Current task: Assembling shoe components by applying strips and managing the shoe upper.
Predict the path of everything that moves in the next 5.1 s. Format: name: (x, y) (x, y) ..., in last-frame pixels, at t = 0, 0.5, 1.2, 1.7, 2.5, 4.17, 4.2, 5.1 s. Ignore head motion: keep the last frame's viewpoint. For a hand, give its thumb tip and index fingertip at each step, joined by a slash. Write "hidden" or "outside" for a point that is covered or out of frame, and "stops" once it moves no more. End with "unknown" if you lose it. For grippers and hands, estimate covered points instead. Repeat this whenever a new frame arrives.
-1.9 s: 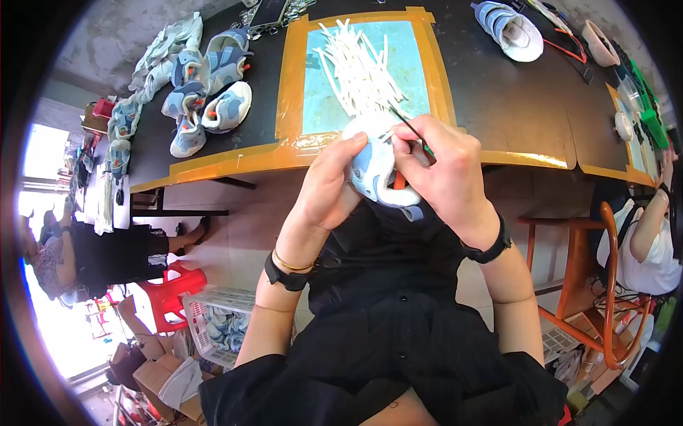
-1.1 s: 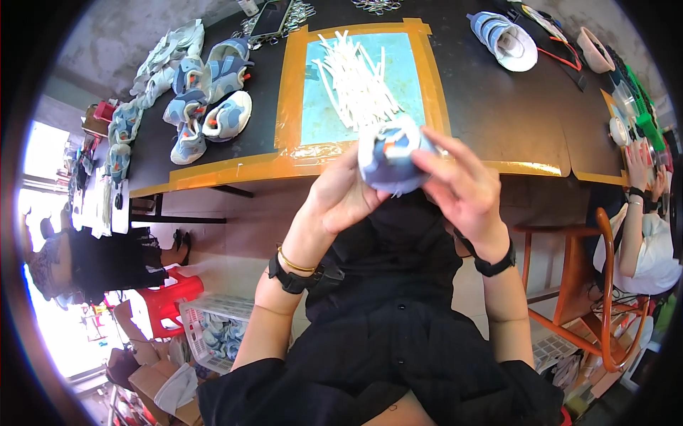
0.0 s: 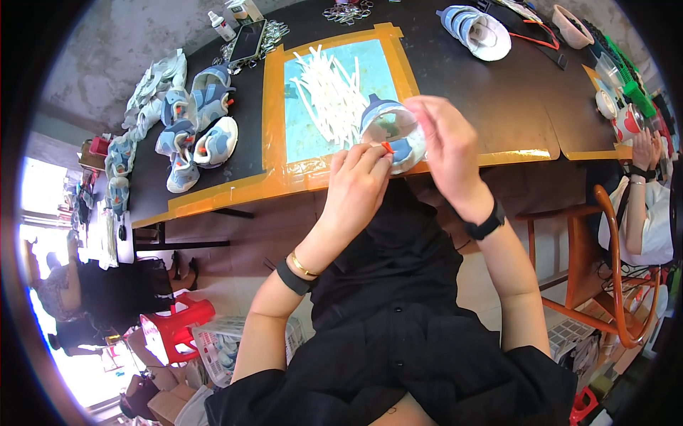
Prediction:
blue and white shoe upper: (392, 132) (387, 133) (384, 132) (385, 130) (385, 130) (392, 147) stops
green-handled awl: (398, 138) (379, 175) (385, 170) (382, 162) (380, 161) hidden hidden hidden
left hand: (384, 174)/(389, 160) (383, 139)/(369, 141) (379, 138)/(371, 138) (382, 134)/(376, 133) (374, 142)/(369, 138) (373, 159)/(371, 151) (374, 160)/(372, 151) (373, 146)/(369, 142)
right hand: (414, 118)/(412, 105) (386, 176)/(384, 168) (387, 172)/(388, 168) (387, 168)/(389, 164) (386, 167)/(387, 159) (396, 183)/(391, 167) stops

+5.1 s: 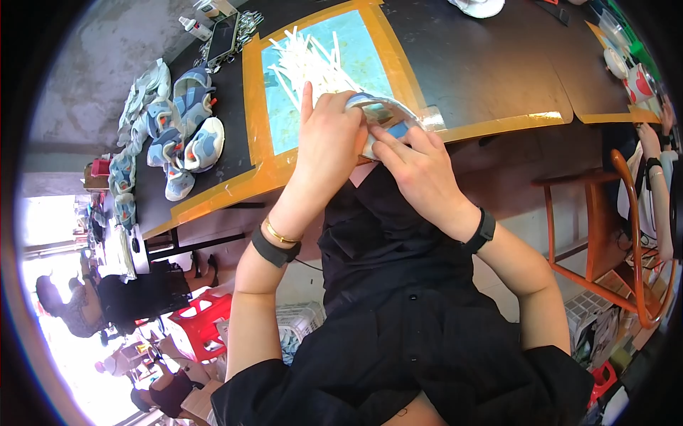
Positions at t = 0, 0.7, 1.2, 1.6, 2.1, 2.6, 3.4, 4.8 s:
blue and white shoe upper: (383, 118) (382, 119) (383, 119) (376, 116) (373, 111) (386, 121) (426, 106) (417, 109)
left hand: (362, 125)/(358, 120) (358, 129)/(354, 120) (362, 125)/(356, 119) (354, 128)/(346, 127) (357, 126)/(347, 123) (371, 140)/(364, 130) (421, 175)/(421, 139) (415, 164)/(417, 142)
right hand: (392, 160)/(386, 149) (379, 164)/(381, 146) (386, 161)/(381, 144) (380, 164)/(379, 149) (378, 161)/(372, 145) (410, 142)/(399, 132) (443, 115)/(436, 103) (434, 133)/(429, 120)

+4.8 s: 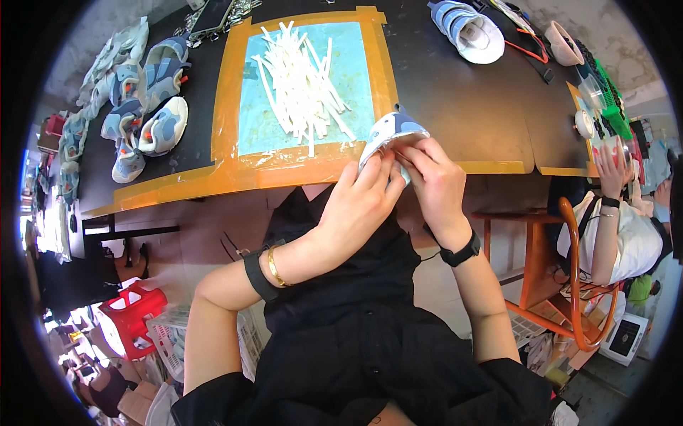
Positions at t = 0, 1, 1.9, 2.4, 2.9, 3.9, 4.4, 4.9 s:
blue and white shoe upper: (394, 136) (393, 135) (395, 133) (393, 133) (396, 133) (382, 125) (288, 166) (276, 167)
green-handled awl: hidden (407, 159) (419, 141) (423, 134) (428, 137) (475, 186) (352, 144) (393, 164)
left hand: (380, 189)/(387, 168) (377, 192)/(381, 171) (386, 186)/(396, 170) (386, 181)/(392, 164) (382, 184)/(385, 165) (345, 147)/(342, 137) (271, 194)/(279, 156) (249, 187)/(264, 158)
right hand: (404, 162)/(403, 149) (401, 153)/(404, 146) (407, 141)/(409, 134) (409, 138)/(412, 131) (410, 136)/(404, 123) (460, 170)/(466, 141) (336, 157)/(335, 146) (307, 248)/(277, 228)

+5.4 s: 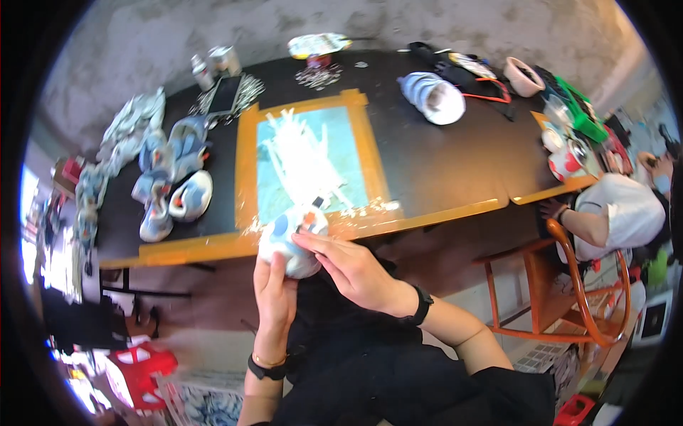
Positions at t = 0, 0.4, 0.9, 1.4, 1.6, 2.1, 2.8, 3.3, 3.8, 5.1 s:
blue and white shoe upper: (293, 239) (305, 212) (327, 233) (473, 206) (487, 181) (489, 119) (457, 116) (451, 114) (447, 109) (447, 109)
blue and white shoe upper: (191, 196) (191, 196) (191, 196) (191, 196) (191, 196) (191, 196) (191, 196) (191, 196) (197, 192) (297, 183)
green-handled awl: (415, 232) (435, 240) hidden hidden hidden (477, 124) hidden hidden hidden (391, 195)
left hand: (278, 248)/(281, 223) (276, 218)/(288, 200) (293, 216)/(322, 207) (346, 220)/(348, 214) (285, 227)/(290, 225) (243, 232)/(245, 228) (240, 214)/(237, 210) (221, 217)/(217, 209) (208, 208)/(187, 195) (301, 209)/(286, 176)
right hand: (319, 259)/(300, 240) (424, 235)/(412, 226) (406, 223)/(383, 215) (475, 217)/(432, 211) (491, 183)/(465, 176) (458, 117)/(465, 122) (445, 113)/(454, 118) (449, 109)/(452, 114) (439, 189)/(441, 190) (369, 200)/(364, 199)

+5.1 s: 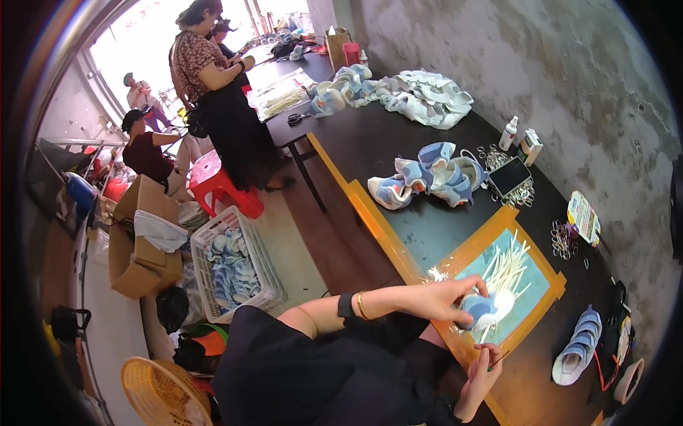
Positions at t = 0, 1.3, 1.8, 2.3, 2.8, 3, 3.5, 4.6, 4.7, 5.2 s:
blue and white shoe upper: (571, 363) (571, 363) (574, 363) (584, 357) (519, 381) (515, 383) (513, 384) (513, 390) stops
blue and white shoe upper: (483, 310) (448, 242) (451, 232) stops
stack of nested blue shoe uppers: (581, 340) (581, 340) (584, 340) (590, 333) (517, 351) (514, 353) (510, 356) (514, 360) stops
left hand: (466, 320)/(483, 294) (446, 262)/(456, 234) (439, 254)/(453, 243) (437, 270)/(446, 263) (447, 300)/(456, 291) (446, 297)/(453, 290) stops
right hand: (487, 350)/(487, 345) (506, 370)/(525, 353) (580, 353)/(601, 320) (599, 341)/(611, 317) (532, 360)/(541, 333) (529, 363)/(539, 337) (529, 363)/(535, 337) (530, 368)/(537, 344) stops

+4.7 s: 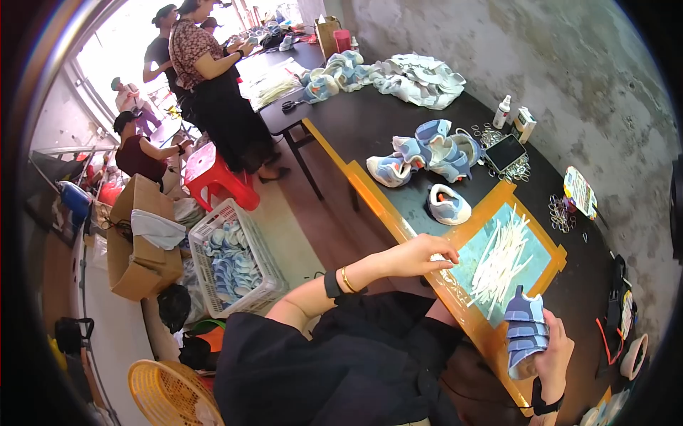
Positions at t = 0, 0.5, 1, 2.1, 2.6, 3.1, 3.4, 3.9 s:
blue and white shoe upper: (525, 360) (525, 359) (528, 361) (528, 361) (529, 365) (532, 373) stops
stack of nested blue shoe uppers: (526, 328) (525, 328) (529, 329) (532, 330) (533, 334) (540, 340) stops
right hand: (539, 338)/(545, 312) (539, 336)/(546, 311) (542, 339)/(548, 312) (543, 343)/(551, 314) (544, 348)/(553, 319) (547, 354)/(559, 325) stops

